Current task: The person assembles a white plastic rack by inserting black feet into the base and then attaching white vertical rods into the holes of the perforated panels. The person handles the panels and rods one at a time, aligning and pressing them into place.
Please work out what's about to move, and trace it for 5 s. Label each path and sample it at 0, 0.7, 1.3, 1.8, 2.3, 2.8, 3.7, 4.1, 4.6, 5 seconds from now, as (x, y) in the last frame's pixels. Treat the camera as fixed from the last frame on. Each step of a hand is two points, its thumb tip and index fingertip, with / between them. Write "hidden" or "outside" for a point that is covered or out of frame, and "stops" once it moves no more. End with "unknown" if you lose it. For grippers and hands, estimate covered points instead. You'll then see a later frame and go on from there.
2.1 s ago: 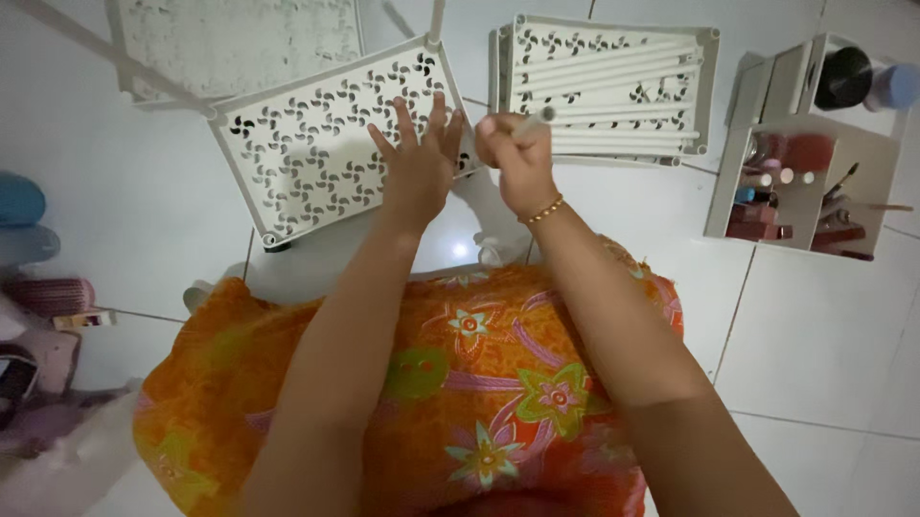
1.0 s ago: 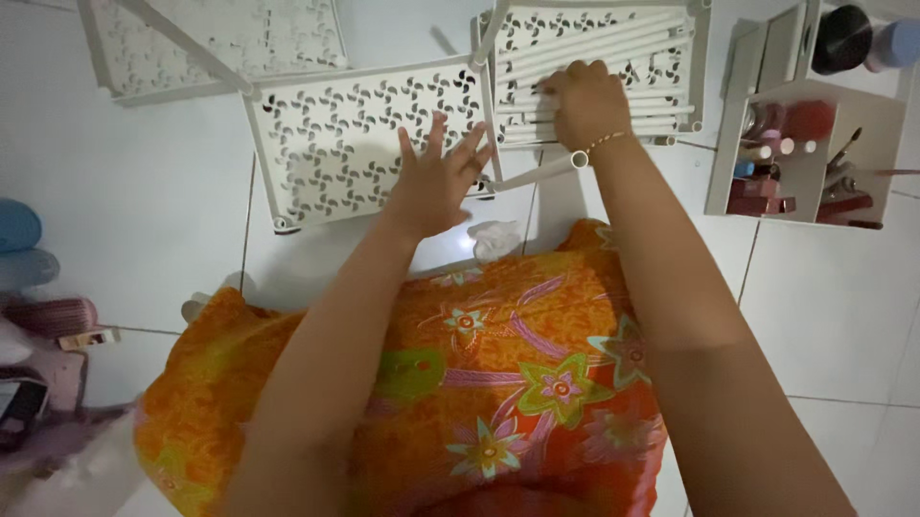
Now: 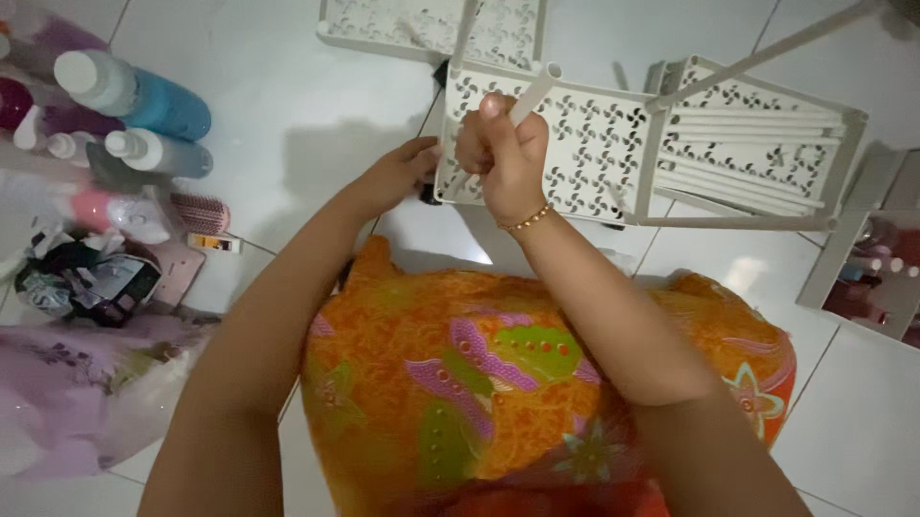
white perforated base panel with black feet: (546, 146) (537, 149) (541, 124) stops
white perforated shelf tray: (689, 102) (689, 102) (689, 102) (689, 102) (614, 166) (653, 166) (726, 191) (827, 225) outside outside
white perforated tray of rods: (755, 146) (755, 146) (755, 146) (763, 118) (743, 114) (795, 106) (906, 81) outside outside outside
white plastic rod: (517, 109) (451, 194) (487, 188) stops
left hand: (438, 152)/(439, 145) (440, 172)/(442, 165) (415, 121)/(427, 91) (822, 251)/(756, 253) (649, 183)/(641, 196) (640, 175)/(653, 205) (732, 203)/(714, 210) (843, 195)/(826, 203) (796, 155)/(790, 134) (536, 168)/(495, 103)
right hand: (490, 99)/(497, 148) (434, 175)/(434, 192) (564, 215)/(577, 153) (779, 188)/(778, 165) (728, 185)/(741, 175) (798, 161)/(803, 149) (884, 154)/(907, 135) outside outside outside

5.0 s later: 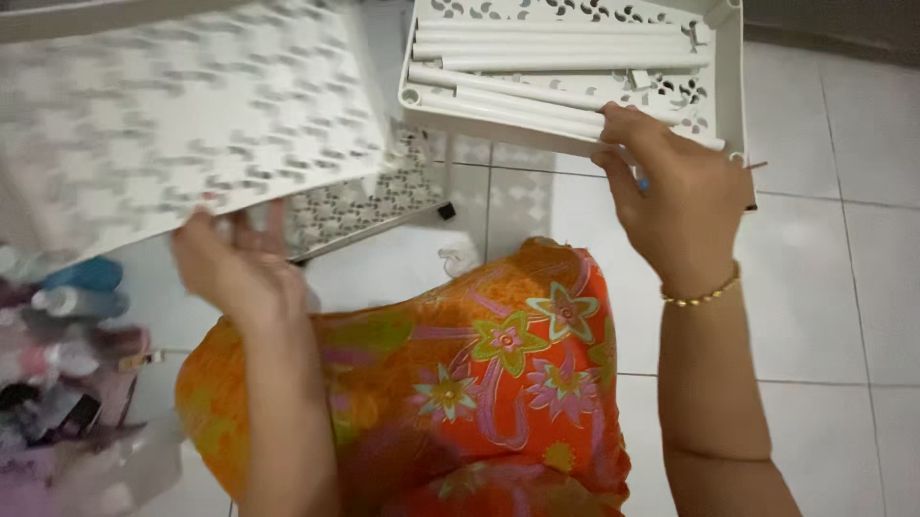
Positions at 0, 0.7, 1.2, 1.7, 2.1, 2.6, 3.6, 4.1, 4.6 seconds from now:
white perforated shelf tray: (180, 122) (372, 74) (405, 69) (357, 99) (234, 188) (301, 178) (370, 144) (353, 135) (348, 151)
white perforated tray of rods: (572, 72) (567, 125) (563, 168) (546, 182) stops
white plastic rod: (447, 169) (447, 169) (465, 187) (484, 205) hidden hidden hidden hidden hidden
left hand: (199, 211)/(186, 190) (334, 141)/(338, 129) (388, 131)/(384, 129) (329, 165)/(342, 161) (242, 253)/(239, 252) (286, 258)/(282, 275) (289, 260)/(282, 239) (277, 263)/(287, 235) (255, 246)/(272, 224)
right hand: (603, 149)/(611, 131) (553, 184)/(552, 180) (522, 221)/(522, 214) (482, 218)/(473, 220) (399, 245)/(450, 159) (337, 262)/(269, 248) (352, 234)/(368, 223) (357, 231)/(374, 220) (346, 241)/(367, 230)

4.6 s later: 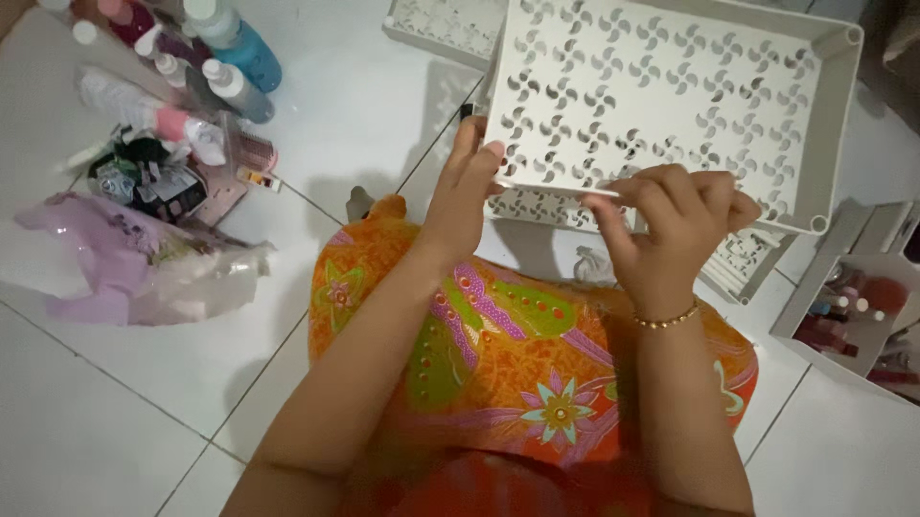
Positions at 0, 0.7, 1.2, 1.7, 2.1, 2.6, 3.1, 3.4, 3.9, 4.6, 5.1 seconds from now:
white perforated base panel with black feet: (553, 208) (553, 208) (553, 208) (553, 208) (553, 208) (550, 223) (592, 244) (592, 244) (614, 238) (661, 225) (588, 240)
white perforated shelf tray: (661, 108) (628, 112) (596, 95) (599, 111) (585, 76) (566, 77) (597, 87) (585, 100) (588, 102) (584, 114) (559, 134)
left hand: (495, 146)/(503, 126) (683, 208)/(728, 109) (787, 257)/(854, 132) (805, 233)/(857, 149) (735, 254)/(789, 109) (792, 191)/(749, 124) (771, 215)/(834, 185) (742, 227)/(794, 227) (710, 235)/(712, 112) (687, 210)/(734, 134) (765, 224)/(780, 165)
right hand: (584, 198)/(611, 199) (678, 233)/(707, 206) (644, 213)/(647, 217) (741, 214)/(698, 174) (603, 269)/(601, 230) (652, 173)/(639, 169) (648, 184)/(671, 179) (635, 195)/(639, 193) (588, 253)/(582, 220) (712, 199)/(685, 177) (698, 205)/(669, 182)

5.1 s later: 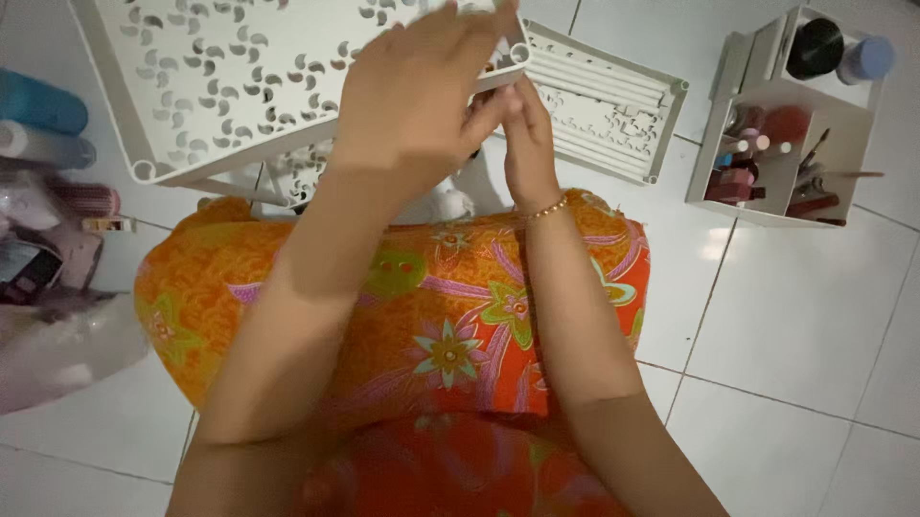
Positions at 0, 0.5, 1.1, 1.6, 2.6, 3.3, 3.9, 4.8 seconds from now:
white perforated shelf tray: (295, 65) (286, 51) (315, 42) (402, 77) (372, 88) (368, 63) (370, 37) (330, 68)
white plastic rod: hidden hidden hidden hidden hidden (561, 166) (554, 152) (791, 21)
left hand: (520, 94)/(504, 18) (581, 55)/outside (578, 64)/outside outside (424, 139)/(350, 21) (398, 111)/outside (388, 116)/outside (500, 127)/(532, 66)
right hand: (509, 94)/(482, 77) (489, 127)/(487, 86) (480, 149)/(476, 137) (627, 14)/outside (575, 159)/(580, 140) (564, 178)/(562, 161) (556, 167)/(556, 154) (654, 94)/(641, 160)

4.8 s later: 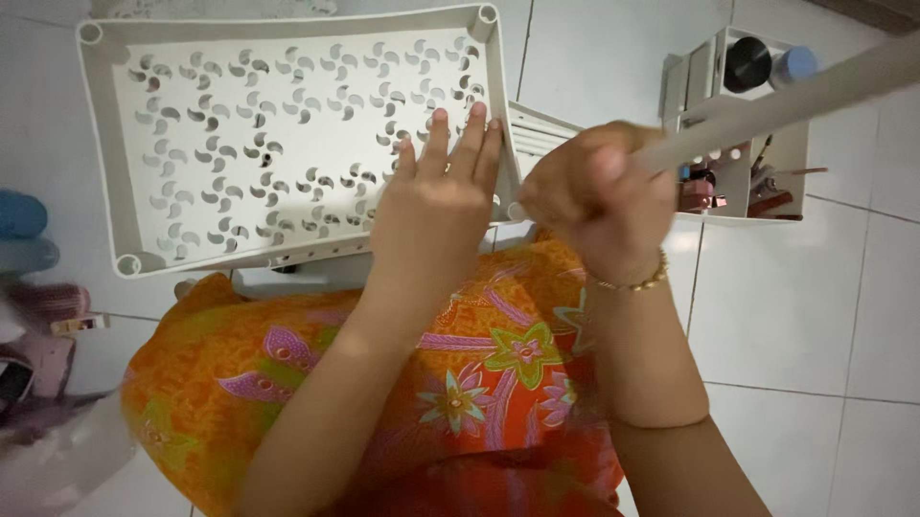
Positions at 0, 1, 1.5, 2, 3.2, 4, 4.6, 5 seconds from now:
white perforated base panel with black feet: (316, 256) (384, 234) (417, 223) (348, 226) hidden (323, 211) (324, 125) (231, 219)
white perforated shelf tray: (295, 144) (317, 65) (279, 77) (264, 98) (254, 70) outside outside outside
white plastic rod: hidden hidden (546, 167) (518, 154) (507, 35) outside stops
white plastic rod: hidden hidden hidden hidden hidden hidden (520, 183) (504, 153)
left hand: (468, 175)/(491, 117) (406, 200)/(443, 197) (374, 273)/(371, 259) (263, 248)/(238, 169) (370, 160)/(413, 108) (364, 266)/(341, 178) (272, 172)/(109, 25) (375, 48)/outside
right hand: (608, 153)/(606, 204) (511, 164)/(512, 154) (504, 185)/(509, 172) (485, 160)/(478, 147) (443, 29)/(463, 104) (475, 128)/(495, 95) (483, 213)/(489, 201) (496, 158)/(492, 141)

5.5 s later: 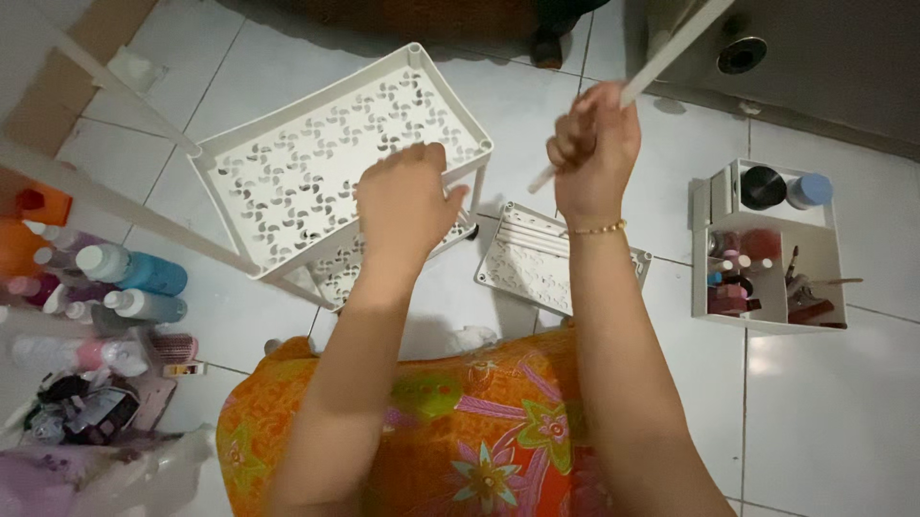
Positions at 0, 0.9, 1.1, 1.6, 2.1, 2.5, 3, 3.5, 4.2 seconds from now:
white perforated base panel with black feet: (345, 266) (345, 266) (345, 266) (392, 262) (359, 247) (338, 266) hidden hidden hidden
white perforated shelf tray: (338, 161) (332, 167) (333, 169) (334, 153) (332, 146) (305, 163) (372, 162) (373, 162) (361, 157)
white plastic rod: (618, 103) (502, 93) (505, 92) (317, 209) stops
white plastic rod: hidden hidden hidden hidden (570, 264) (580, 218) (576, 131) (539, 132) (526, 121)
left hand: (458, 194)/(433, 174) (420, 195)/(458, 153) (420, 202)/(459, 159) (383, 238)/(416, 202) (535, 250)/(515, 182) (443, 195)/(431, 155) (447, 242)/(463, 179) (443, 234)/(462, 180) (439, 235)/(465, 182)
right hand: (617, 92)/(586, 111) (491, 76)/(502, 117) (486, 75)/(487, 117) (516, 236)/(523, 204) (535, 268)/(539, 263) (574, 210)/(572, 200) (616, 105)/(574, 152) (542, 130)/(528, 164) (506, 121)/(495, 135)

